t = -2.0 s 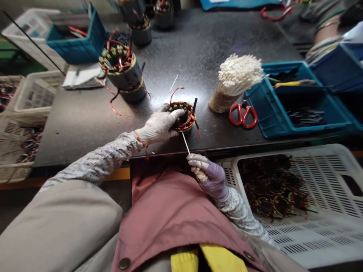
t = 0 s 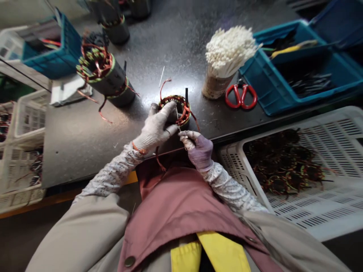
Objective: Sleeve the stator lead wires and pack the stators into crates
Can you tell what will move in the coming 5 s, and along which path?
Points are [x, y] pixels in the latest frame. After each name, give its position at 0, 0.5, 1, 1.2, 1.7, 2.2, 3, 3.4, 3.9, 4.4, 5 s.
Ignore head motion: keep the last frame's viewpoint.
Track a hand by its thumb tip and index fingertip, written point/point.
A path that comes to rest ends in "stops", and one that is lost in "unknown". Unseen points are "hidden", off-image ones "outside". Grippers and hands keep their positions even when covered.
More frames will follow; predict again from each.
white zip tie: [178, 121] [180, 122] [178, 122] [180, 125] [180, 128] [179, 125] [186, 147] [201, 142] [205, 145] [205, 150] [210, 109]
left hand: [174, 128]/[173, 106] [176, 124]/[182, 121] [176, 124]/[173, 109] [176, 122]/[179, 117] [177, 123]/[182, 121] [179, 126]/[183, 122] [178, 135]/[180, 110] unknown
right hand: [185, 140]/[184, 138] [178, 129]/[179, 132] [180, 133]/[179, 134] [181, 132]/[181, 134] [177, 132]/[179, 135] [181, 127]/[184, 130] [187, 98]/[180, 94] [185, 130]/[183, 128] [181, 132]/[175, 125] [187, 130]/[176, 129] [266, 49]/[277, 36]

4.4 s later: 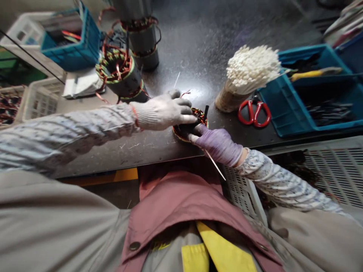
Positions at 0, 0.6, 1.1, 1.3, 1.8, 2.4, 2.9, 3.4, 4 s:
copper-wound stator with black sleeve: [191, 125] [184, 121] [185, 123] [186, 123] [187, 120] stops
white zip tie: [215, 164] [226, 123] [226, 124] [228, 124] [228, 120] [229, 120] [227, 122] [227, 119] [230, 119]
white zip tie: hidden hidden hidden hidden [196, 152] [188, 137] [189, 139] [189, 135] [199, 128]
left hand: [179, 123]/[188, 126] [184, 137]/[191, 131] [184, 138]/[192, 128] [184, 138]/[192, 134] [187, 134]/[192, 126] [184, 132]/[187, 120] [188, 132]/[191, 133] [186, 133]/[191, 133] [185, 134]/[190, 132]
right hand: [198, 140]/[186, 137] [299, 72]/[313, 60] [286, 61]/[278, 64] unknown

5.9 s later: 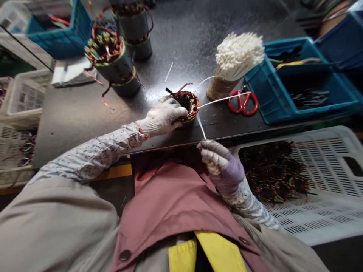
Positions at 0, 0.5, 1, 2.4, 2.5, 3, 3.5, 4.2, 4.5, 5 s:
white zip tie: [201, 127] [186, 135] [188, 126] [192, 134] [191, 134] [193, 133] [197, 126] [185, 147] [188, 124] [189, 125]
left hand: [183, 123]/[185, 117] [181, 123]/[187, 108] [181, 122]/[188, 109] [181, 122]/[188, 109] [181, 122]/[188, 109] [178, 122]/[188, 108] [181, 122]/[190, 109] [183, 122]/[188, 123] [181, 123]/[189, 113] [184, 122]/[188, 115]
right hand: [206, 156]/[202, 151] [194, 164]/[188, 160] [193, 156]/[188, 153] [200, 160]/[194, 156] [199, 158]/[193, 154] [200, 158]/[194, 153] [197, 150]/[191, 146] [208, 136]/[203, 130] [182, 125]/[183, 136] [189, 126]/[186, 136]

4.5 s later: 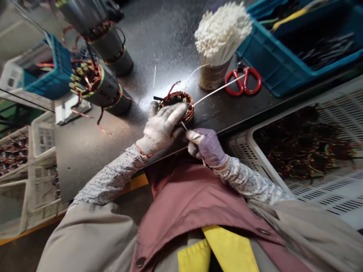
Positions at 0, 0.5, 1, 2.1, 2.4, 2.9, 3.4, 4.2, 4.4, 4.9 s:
white zip tie: [196, 70] [193, 67] [193, 67] [188, 71] [186, 71] [187, 69] [183, 73] [182, 72] [183, 72] [186, 71]
white zip tie: [218, 90] [217, 83] [217, 83] [213, 87] [213, 86] [212, 85] [210, 86] [209, 86] [209, 86] [219, 82]
white zip tie: [185, 128] [188, 128] [188, 128] [194, 141] [190, 135] [183, 123] [180, 121] [180, 116] [182, 113] [181, 111]
left hand: [180, 128]/[185, 115] [182, 125]/[184, 117] [181, 125]/[184, 117] [179, 126]/[184, 112] [177, 122]/[178, 104] [175, 121]/[177, 109] [175, 121]/[179, 109] [176, 120]/[180, 111] [176, 122]/[181, 110] [176, 123]/[183, 119]
right hand: [180, 131]/[184, 141] [188, 129]/[187, 140] [188, 126]/[192, 140] [182, 129]/[182, 136] [181, 125]/[183, 130] [186, 129]/[183, 129] [179, 125]/[181, 131] [176, 123]/[185, 130] [176, 121]/[183, 116] [179, 96]/[184, 115]

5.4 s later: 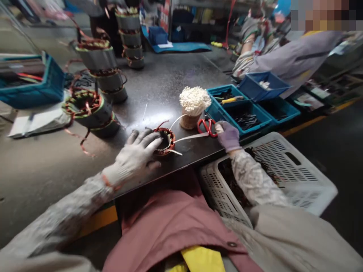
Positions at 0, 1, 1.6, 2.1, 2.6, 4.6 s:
copper-wound stator with black sleeve: [163, 141] [153, 151] [153, 152] [147, 148] [147, 151] [68, 134]
copper-wound stator with red leads: [88, 108] [88, 108] [88, 108] [88, 108] [88, 108] [145, 153]
red-handled scissors: [208, 126] [185, 164] [192, 160] [182, 150] [182, 154] [178, 139]
white zip tie: [191, 137] [183, 140] hidden hidden hidden hidden
left hand: [158, 161]/[162, 146] [156, 169]/[156, 158] [150, 169]/[153, 158] [154, 164]/[162, 147] [154, 167]/[162, 148] [153, 170]/[152, 143]
right hand: [212, 125]/[213, 128] [180, 167]/[175, 156] [185, 159]/[181, 149] [177, 151]/[172, 143] [175, 155]/[171, 151] [157, 168]/[152, 158]

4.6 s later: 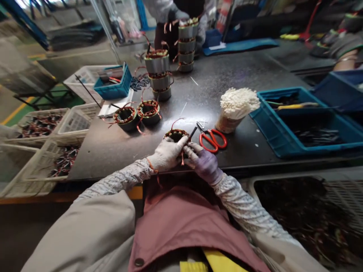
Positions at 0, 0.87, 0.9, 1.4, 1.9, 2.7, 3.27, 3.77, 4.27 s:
white zip tie: hidden hidden hidden hidden [191, 153] [190, 163] [192, 159] [188, 161] [187, 162]
left hand: [180, 158]/[185, 135] [175, 153]/[184, 140] [175, 152]/[184, 140] [175, 155]/[180, 134] [174, 153]/[179, 148] [178, 151]/[183, 135] stops
right hand: [184, 157]/[182, 147] [239, 119]/[242, 115] [237, 117]/[241, 113] [237, 109]/[235, 107] [205, 180]/[200, 170] [197, 186]/[192, 182] [196, 183]/[192, 180] [195, 178]/[191, 174] [195, 180]/[191, 176]

